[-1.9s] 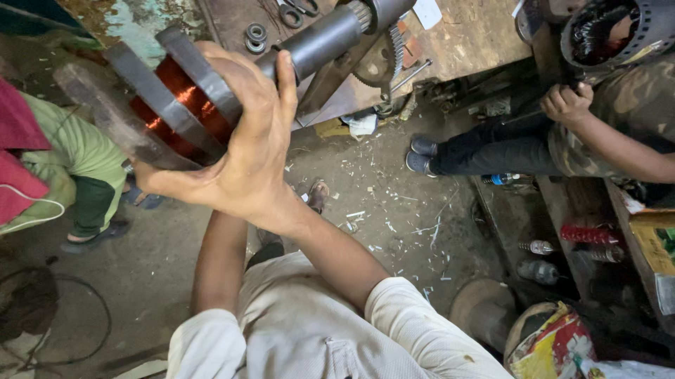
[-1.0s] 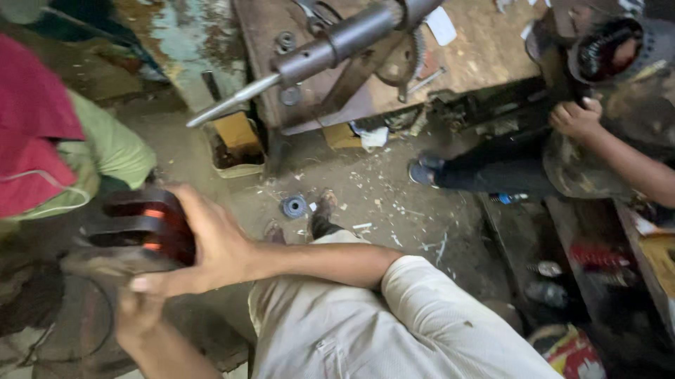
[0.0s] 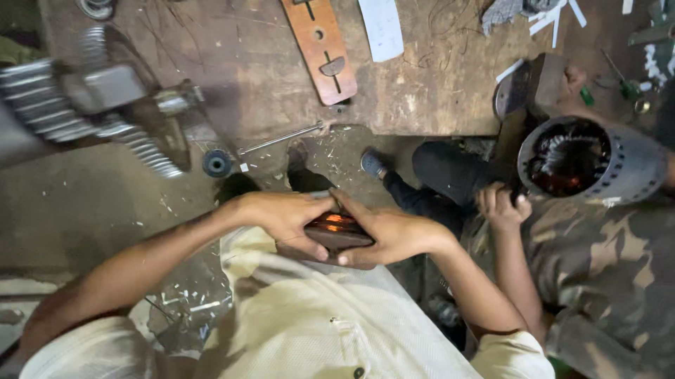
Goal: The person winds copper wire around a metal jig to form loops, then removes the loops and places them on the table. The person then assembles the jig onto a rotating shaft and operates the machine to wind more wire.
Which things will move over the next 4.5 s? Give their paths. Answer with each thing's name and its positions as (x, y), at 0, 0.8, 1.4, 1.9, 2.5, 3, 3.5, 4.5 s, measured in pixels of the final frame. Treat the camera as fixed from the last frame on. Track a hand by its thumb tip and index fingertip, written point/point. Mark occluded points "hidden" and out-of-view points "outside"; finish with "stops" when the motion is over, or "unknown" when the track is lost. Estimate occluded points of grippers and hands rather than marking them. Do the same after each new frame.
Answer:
long brown slotted jig plate: (337, 238) (333, 191) (311, 69) (292, 50) (305, 33) (318, 44) outside outside
grey jig plate with half-round blocks: (335, 223) hidden hidden hidden hidden outside (299, 20) (298, 14)
small copper wire coil: (333, 227) (345, 170) hidden hidden hidden outside (302, 26) (298, 7)
left hand: (319, 261)/(335, 216) (283, 85)/(281, 55) (277, 33)/outside (285, 25)/outside (279, 24)/outside (286, 23)/(266, 5) (288, 26)/(274, 34) (291, 19)/(278, 33)
right hand: (348, 261)/(340, 189) (345, 200)/(339, 167) (321, 82)/(322, 67) (299, 67)/(313, 35) outside outside outside outside

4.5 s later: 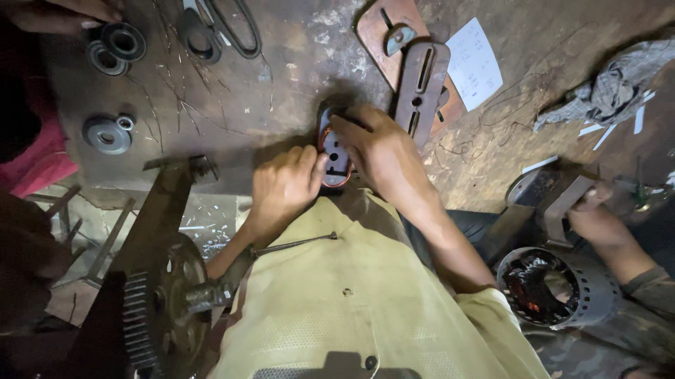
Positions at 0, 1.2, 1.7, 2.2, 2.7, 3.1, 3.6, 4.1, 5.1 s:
grey jig plate with half-round blocks: (333, 153) (335, 144) (337, 143) (339, 136) (342, 130) (333, 127) stops
small copper wire coil: (334, 160) (335, 145) (337, 144) (340, 144) (346, 147) (342, 147) (339, 156) (340, 155) (338, 149)
left hand: (325, 157)/(309, 162) (328, 155)/(311, 161) (330, 151)/(312, 155) (332, 153)/(315, 155) (335, 160)/(317, 159) (333, 155)/(317, 158) (304, 153)/(328, 145) (327, 164)/(333, 169) (322, 165)/(331, 163)
right hand: (347, 143)/(335, 119) (350, 138)/(345, 119) (355, 142)/(347, 106) (358, 133)/(351, 101) (353, 147)/(350, 118) (360, 143)/(356, 124) (362, 138)/(364, 130) (355, 132)/(357, 123) (349, 200)/(346, 192)

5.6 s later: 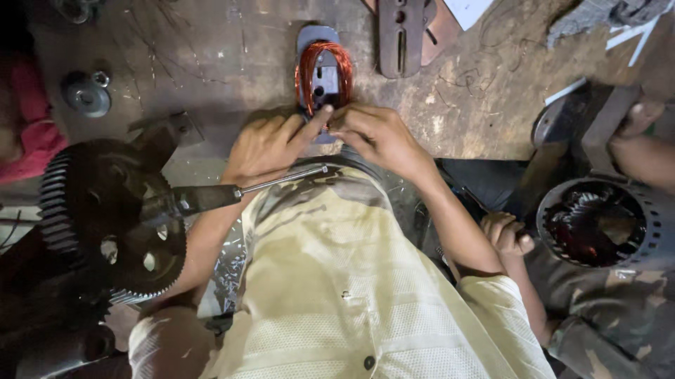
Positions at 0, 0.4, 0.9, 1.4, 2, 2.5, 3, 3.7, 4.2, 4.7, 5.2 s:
small copper wire coil: (323, 80) (336, 68) (338, 75) (316, 68) (318, 68) (322, 71) (318, 73) (340, 51) (313, 76) (308, 84) (316, 89)
left hand: (305, 146)/(316, 105) (314, 126)/(322, 112) (314, 125)/(318, 115) (319, 116)/(321, 108) (321, 119)/(323, 107) (322, 121)/(325, 108) (322, 122)/(323, 112) (362, 95)/(361, 89) (326, 130)/(324, 120) (326, 135)/(319, 130) (328, 131)/(322, 128)
right hand: (336, 135)/(333, 126) (343, 131)/(344, 120) (354, 138)/(345, 120) (440, 115)/(448, 101) (450, 111)/(456, 101) (427, 118)/(431, 94) (427, 101)/(430, 94) (367, 122)/(372, 115) (403, 102)/(411, 94) (350, 135)/(344, 121) (341, 138)/(339, 118)

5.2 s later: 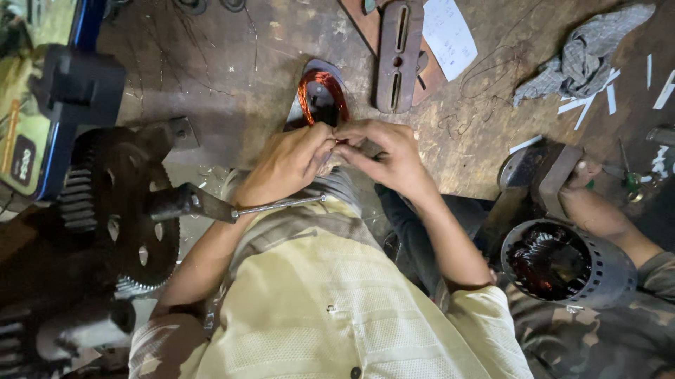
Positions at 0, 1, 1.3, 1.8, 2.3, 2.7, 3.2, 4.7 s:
grey jig plate with half-round blocks: (316, 105) (316, 105) (316, 131) (358, 106) (358, 106) (358, 106) (362, 109) (332, 93)
small copper wire coil: (323, 103) (340, 91) (341, 98) (345, 101) (345, 91) (369, 84) (373, 94) (404, 127)
left hand: (329, 143)/(324, 140) (322, 140)/(337, 128) (345, 133)/(334, 114) (312, 116)/(308, 109) (347, 131)/(353, 117) (346, 137)/(352, 128) (340, 122)/(343, 103) (316, 105)/(302, 50)
right hand: (340, 151)/(341, 133) (353, 138)/(353, 127) (352, 153)/(353, 144) (355, 153)/(359, 143) (364, 145)/(368, 136) (362, 141)/(372, 126) (377, 144)/(382, 135) (409, 160)/(410, 148)

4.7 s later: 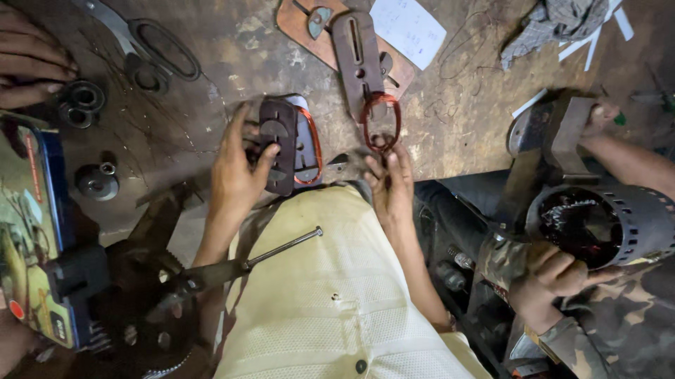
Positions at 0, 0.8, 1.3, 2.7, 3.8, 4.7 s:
grey jig plate with half-round blocks: (276, 145) (261, 142) (240, 110) (250, 124) stops
large copper wire coil: (307, 146) (307, 146) (307, 146) (315, 140) (320, 162) (330, 170)
left hand: (276, 148)/(240, 105) (256, 150)/(227, 117) (227, 110)/(202, 98) (284, 134)/(272, 102) (289, 146)/(276, 116) (306, 166)/(293, 142)
right hand: (394, 157)/(392, 143) (304, 128)/(298, 94) (306, 127)/(300, 100) (305, 132)/(307, 99) (303, 142)/(298, 100) (323, 153)/(318, 135)

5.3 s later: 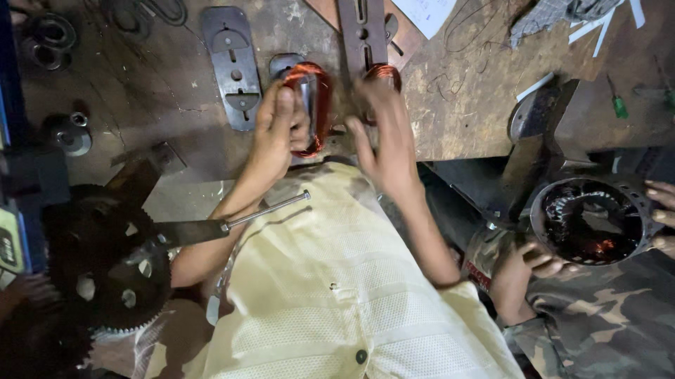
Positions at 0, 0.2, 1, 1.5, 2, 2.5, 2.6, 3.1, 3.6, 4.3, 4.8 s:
large copper wire coil: (306, 107) (302, 112) (298, 110) (302, 104) (312, 109) (332, 103) (331, 99) (328, 91) (320, 92) (322, 85) (320, 86)
left hand: (285, 94)/(299, 103) (278, 92)/(291, 104) (274, 89)/(288, 103) (275, 89)/(291, 102) (294, 111)/(303, 116) (318, 155)/(299, 129) (330, 168)/(312, 151) (316, 143)/(332, 123) (308, 144)/(329, 130) (318, 133)/(333, 120) (317, 133)/(329, 122)
right hand: (349, 124)/(357, 93) (323, 174)/(330, 148) (338, 163)/(339, 151) (326, 154)/(323, 138) (332, 146)/(318, 139) (345, 136)/(336, 128) (347, 133)/(339, 125) (351, 129)/(343, 121) (445, 112)/(453, 101) (451, 112)/(455, 95) (461, 94)/(460, 83)

